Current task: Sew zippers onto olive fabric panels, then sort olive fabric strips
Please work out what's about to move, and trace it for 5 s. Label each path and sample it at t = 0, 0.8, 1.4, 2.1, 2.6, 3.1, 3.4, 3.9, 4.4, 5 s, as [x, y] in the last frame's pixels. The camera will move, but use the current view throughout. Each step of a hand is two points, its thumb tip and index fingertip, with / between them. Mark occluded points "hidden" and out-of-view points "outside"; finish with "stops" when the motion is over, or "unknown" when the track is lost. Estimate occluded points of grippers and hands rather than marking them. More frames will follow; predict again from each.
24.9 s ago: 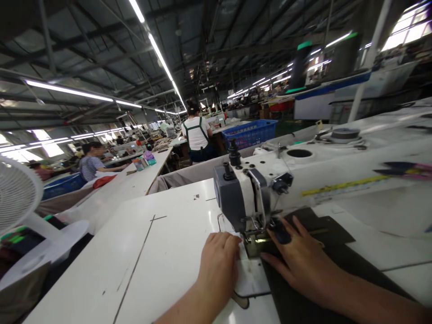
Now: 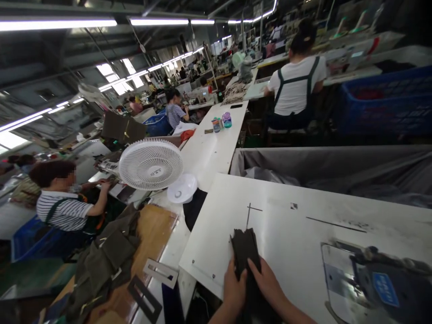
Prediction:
stack of olive fabric strips: [250, 273] [252, 279] [253, 277] [253, 278] [253, 277] [252, 274] [253, 274] [251, 273] [248, 261] [250, 264]
left hand: [243, 271]/[233, 255] [244, 268]/[243, 267] [240, 267]/[243, 270] [239, 268]/[238, 265] [236, 269]/[230, 248] [250, 264]/[226, 246] [254, 263]/[227, 242] [250, 260]/[227, 242] [238, 267]/[228, 249] [247, 284]/[232, 250]
right hand: [251, 259]/[251, 254] [254, 260]/[253, 264] [248, 269]/[255, 257] unknown

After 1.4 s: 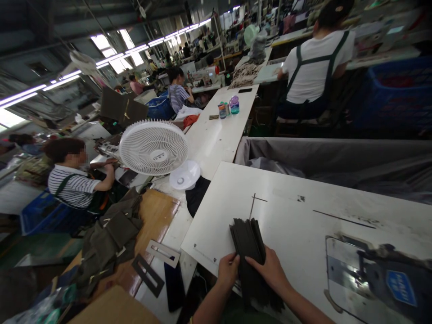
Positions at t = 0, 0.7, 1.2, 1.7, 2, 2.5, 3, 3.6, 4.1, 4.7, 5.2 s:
stack of olive fabric strips: [254, 263] [253, 263] [254, 263] [253, 260] [254, 260] [252, 258] [249, 248] [251, 251] [258, 259] stops
left hand: [242, 253]/[243, 255] [240, 254]/[238, 250] [238, 254]/[232, 235] [252, 251]/[228, 232] [256, 251]/[229, 229] [252, 247]/[229, 229] [240, 253]/[229, 235] [247, 269]/[233, 237] [246, 252]/[246, 249] [239, 249]/[245, 247] [245, 251]/[245, 247]

